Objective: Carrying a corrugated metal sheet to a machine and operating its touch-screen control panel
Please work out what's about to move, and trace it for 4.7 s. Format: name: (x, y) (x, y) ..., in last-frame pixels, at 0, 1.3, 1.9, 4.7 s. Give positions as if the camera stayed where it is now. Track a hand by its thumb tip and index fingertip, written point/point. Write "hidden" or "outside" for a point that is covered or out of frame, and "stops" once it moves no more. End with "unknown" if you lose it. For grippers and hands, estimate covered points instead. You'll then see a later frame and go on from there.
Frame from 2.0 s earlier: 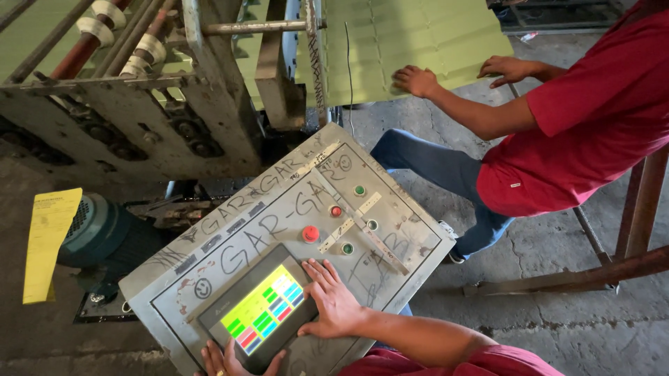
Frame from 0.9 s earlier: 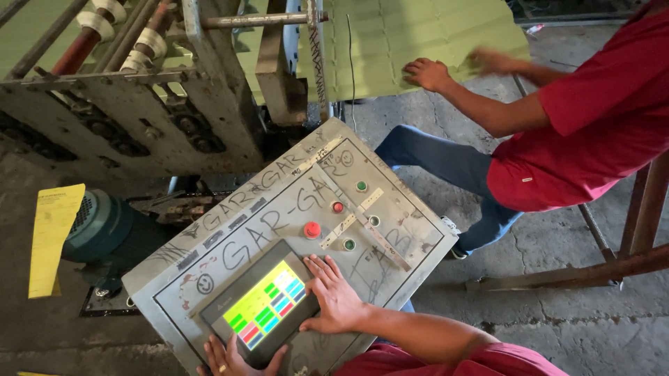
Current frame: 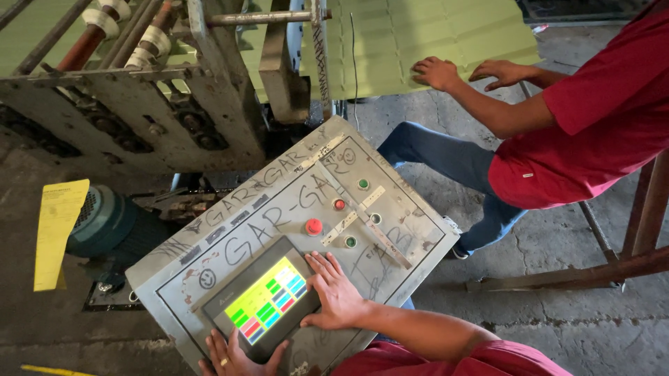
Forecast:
left hand: (286, 342)/(232, 332) (284, 342)/(231, 330) (286, 342)/(232, 328) (276, 328)/(250, 317)

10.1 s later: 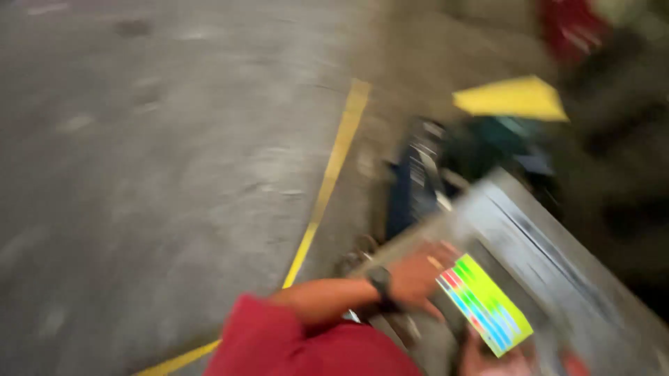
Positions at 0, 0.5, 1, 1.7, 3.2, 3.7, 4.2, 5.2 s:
left hand: (444, 324)/(468, 274) (464, 321)/(475, 270) stops
right hand: (461, 312)/(506, 327) (490, 329)/(528, 349) (479, 337)/(527, 349) (470, 331)/(522, 349) (480, 332)/(527, 349) (484, 334)/(527, 352) (484, 334)/(524, 351) (478, 332)/(520, 349)

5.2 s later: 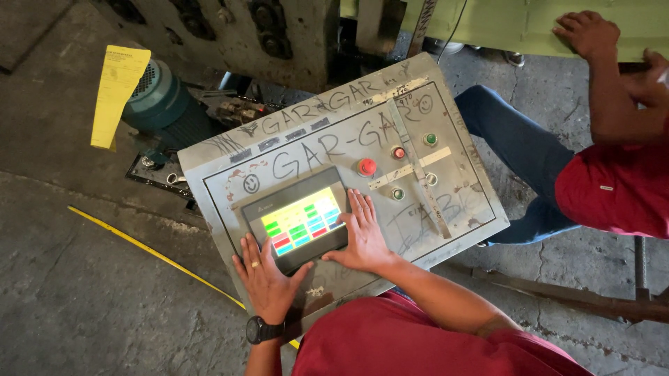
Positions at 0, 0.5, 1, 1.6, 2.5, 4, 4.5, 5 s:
right hand: (320, 257)/(340, 223) (320, 257)/(340, 223) (320, 258)/(340, 222) (320, 258)/(339, 223) (323, 258)/(341, 218) (346, 256)/(351, 226) (332, 259)/(350, 222) (321, 254)/(340, 214)

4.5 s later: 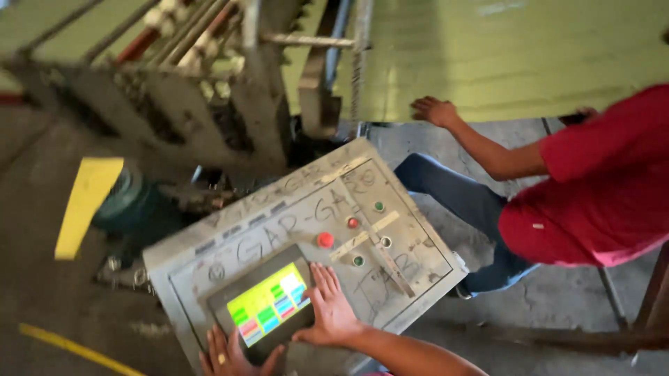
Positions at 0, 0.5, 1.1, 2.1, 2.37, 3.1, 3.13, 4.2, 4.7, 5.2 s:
left hand: (283, 345)/(235, 329) (275, 341)/(228, 322) (275, 344)/(227, 325) (277, 345)/(227, 326) (277, 346)/(226, 328) (275, 347)/(226, 329) (275, 347)/(227, 328) (274, 347)/(225, 334) (278, 374)/(261, 375) (274, 374)/(260, 375)
right hand: (293, 338)/(306, 296) (282, 334)/(296, 290) (286, 336)/(297, 293) (285, 343)/(301, 298) (284, 343)/(300, 301) (284, 342)/(300, 302) (284, 341)/(300, 302) (298, 344)/(309, 298) (315, 358)/(330, 343) (306, 347)/(325, 333)

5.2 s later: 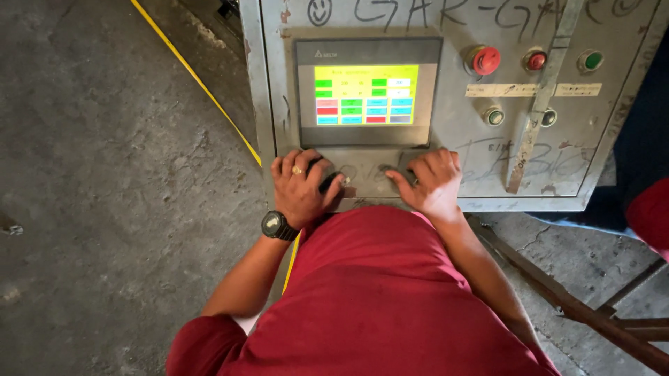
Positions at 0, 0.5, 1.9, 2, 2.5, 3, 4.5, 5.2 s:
left hand: (341, 173)/(327, 165) (342, 171)/(326, 163) outside outside outside outside (466, 69)/(456, 70) (460, 109)/(441, 120)
right hand: (385, 172)/(411, 172) (393, 170)/(414, 171) (396, 162)/(432, 137) (394, 162)/(431, 138) (396, 162)/(428, 149) (399, 161)/(431, 148) (394, 160)/(424, 153) (397, 160)/(426, 150)

